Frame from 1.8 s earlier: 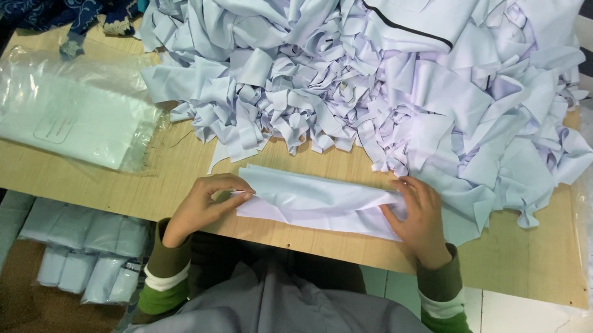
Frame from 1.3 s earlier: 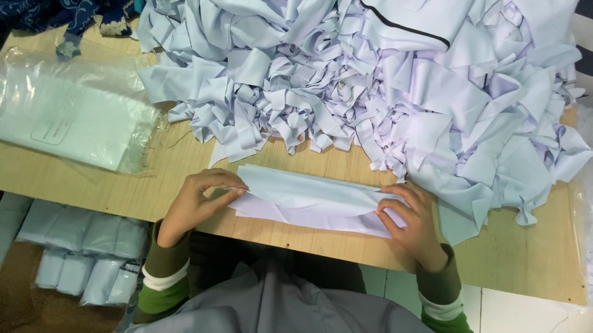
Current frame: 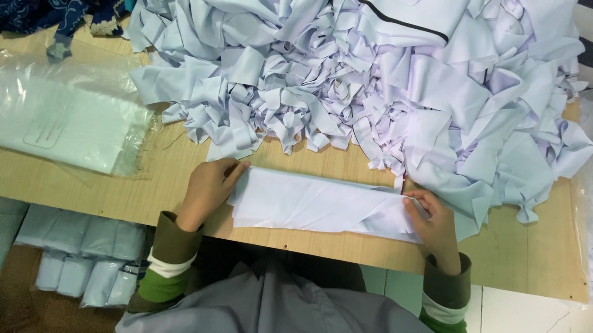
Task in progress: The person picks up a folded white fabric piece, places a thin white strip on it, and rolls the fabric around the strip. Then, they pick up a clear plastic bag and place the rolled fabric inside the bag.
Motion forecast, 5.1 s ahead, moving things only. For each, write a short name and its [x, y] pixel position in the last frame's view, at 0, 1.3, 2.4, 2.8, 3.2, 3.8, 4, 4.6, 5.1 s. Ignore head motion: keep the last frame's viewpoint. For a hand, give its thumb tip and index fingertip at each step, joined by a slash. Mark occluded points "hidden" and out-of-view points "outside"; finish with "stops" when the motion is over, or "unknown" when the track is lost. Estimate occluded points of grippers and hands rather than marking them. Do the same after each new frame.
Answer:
wide white fabric piece: [321, 202] [322, 202] [326, 203] [334, 205] [332, 205] [329, 204] [331, 205] [318, 207] [318, 207]
white scrap with dark red trim: [401, 180] [401, 180] [401, 180] [401, 180] [401, 180] [401, 180] [401, 180] [395, 168] [448, 141]
left hand: [246, 164]/[242, 172] [241, 183]/[237, 167] [238, 193]/[233, 165] [277, 203]/[273, 181] [277, 206]/[273, 177] [275, 204]/[269, 179] [276, 204]/[269, 180] [277, 204]/[268, 179] [272, 206]/[268, 174]
right hand: [407, 201]/[406, 197] [407, 197]/[409, 193] [418, 205]/[431, 188] [419, 201]/[433, 185] [406, 201]/[423, 184] [405, 210]/[419, 196] [412, 210]/[429, 192] [391, 179]/[388, 177] [455, 127]/[462, 107]

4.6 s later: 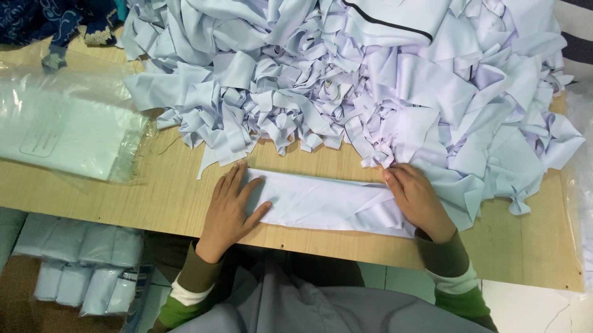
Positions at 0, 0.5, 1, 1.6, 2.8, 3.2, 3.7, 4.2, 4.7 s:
short white strip with black edge: hidden hidden hidden [282, 120] [321, 114] [310, 156] [301, 197] [304, 198] [306, 197]
white scrap with dark red trim: [387, 165] [438, 135] [438, 128] stops
left hand: [272, 203]/[263, 180] [267, 206]/[263, 174] [267, 203]/[258, 172] [279, 115]/[281, 100] [263, 109]/[261, 109] [252, 155]/[256, 157] [243, 199]/[238, 192] [245, 191]/[233, 184] [276, 155]/[275, 153]
right hand: [384, 175]/[381, 173] [443, 121]/[448, 102] [363, 164]/[360, 150] [287, 117]/[283, 103] [383, 115]/[370, 117] [383, 156]/[373, 156] [357, 202]/[356, 197] [356, 190]/[368, 183] [290, 153]/[288, 145]

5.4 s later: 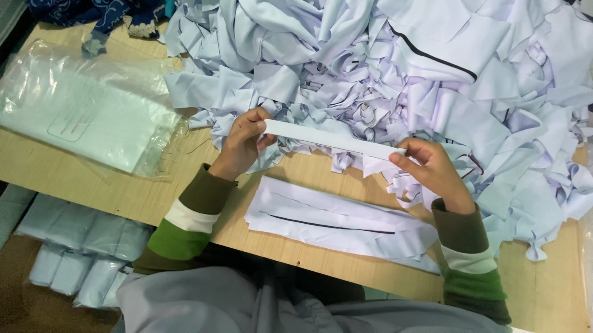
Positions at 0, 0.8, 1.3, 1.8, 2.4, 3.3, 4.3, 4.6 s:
long thin white strip: [334, 141] [369, 109] [357, 111] [303, 117] [349, 136] [327, 171] [361, 219] [373, 231]
left hand: [263, 126]/[271, 128] [215, 86]/[217, 88] [189, 90]/[192, 88] [247, 100]/[247, 104] [219, 90]/[233, 103] [323, 173]/[329, 166] [237, 196]/[247, 188] [237, 209]/[257, 197]
right hand: [390, 159]/[398, 164] [537, 120]/[529, 128] [483, 125]/[508, 111] [370, 149]/[379, 126] [457, 138]/[432, 127] [360, 202]/[366, 155] [477, 242]/[488, 261] [507, 262]/[513, 276]

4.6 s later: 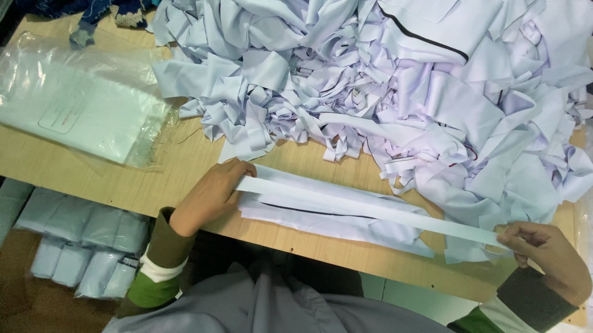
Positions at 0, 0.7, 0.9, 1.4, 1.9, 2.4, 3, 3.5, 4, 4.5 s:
long thin white strip: [366, 209] [356, 207] [346, 203] [331, 200] [332, 198] [375, 201] [356, 210] [346, 203] [337, 188] [340, 197]
left hand: [232, 190]/[251, 177] [241, 201]/[260, 173] [287, 216]/[293, 196] [264, 193]/[261, 190] [249, 192]/[249, 181] [362, 208]/[375, 179] [338, 205]/[339, 199] [301, 202]/[308, 175] [253, 156]/[252, 141] [247, 180]/[251, 158]
right hand: [499, 236]/[504, 251] [459, 230]/[463, 237] [403, 221]/[410, 230] [367, 216]/[367, 208] [395, 218]/[390, 207] [381, 199]/[370, 184] [353, 208]/[352, 205] [378, 219]/[383, 225] [397, 220]/[403, 228] [410, 226]/[409, 228]

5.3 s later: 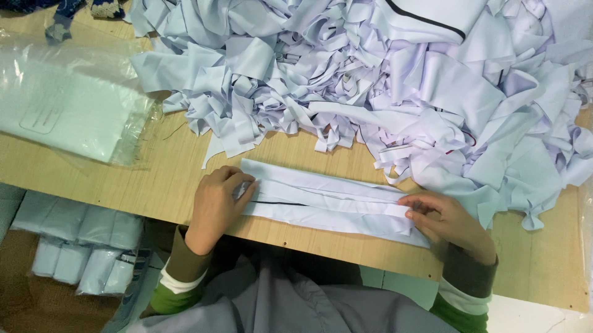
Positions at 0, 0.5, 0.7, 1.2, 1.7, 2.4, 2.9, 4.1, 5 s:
long thin white strip: [324, 202] [322, 200] [319, 200] [313, 204] stops
long tapered white strip with black mark: hidden hidden hidden [311, 137] [298, 136] [354, 159] [389, 143] [362, 188] [341, 169]
left hand: [253, 185]/[251, 181] [250, 185]/[242, 175] [248, 177]/[239, 164] [283, 124]/[287, 105] [296, 142]/[298, 132] [271, 128]/[269, 124] [253, 116]/[249, 110] [315, 195]/[315, 196] [237, 160]/[210, 172]
right hand: [407, 216]/[400, 205] [406, 218]/[408, 215] [409, 209]/[410, 210] [320, 155]/[314, 138] [299, 152]/[299, 143] [429, 176]/[431, 193] [581, 152]/[548, 188] [376, 200]/[365, 200] [453, 187]/[450, 175]

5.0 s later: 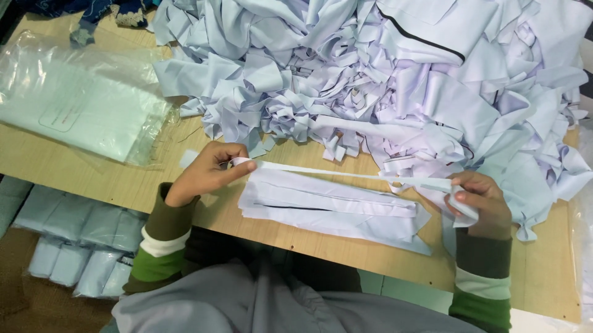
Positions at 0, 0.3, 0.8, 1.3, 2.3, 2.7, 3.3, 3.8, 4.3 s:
long tapered white strip with black mark: [352, 176] [360, 190] [371, 203] [372, 206] [376, 211] [348, 198] [338, 209] stops
left hand: [256, 163]/[230, 173] [253, 170]/[253, 186] [250, 180]/[249, 182] [255, 180]/[258, 182] [264, 182]/[256, 183] [260, 186]/[258, 174] [275, 182]/[273, 176] [301, 204]/[302, 199] [293, 200]/[298, 196]
right hand: [456, 196]/[453, 185] [475, 209]/[477, 205] [474, 214]/[469, 220] [487, 228]/[486, 230] [506, 225]/[508, 218] [396, 223]/[404, 216] [384, 197]/[378, 184] [394, 234]/[394, 221] [392, 231]/[390, 221]

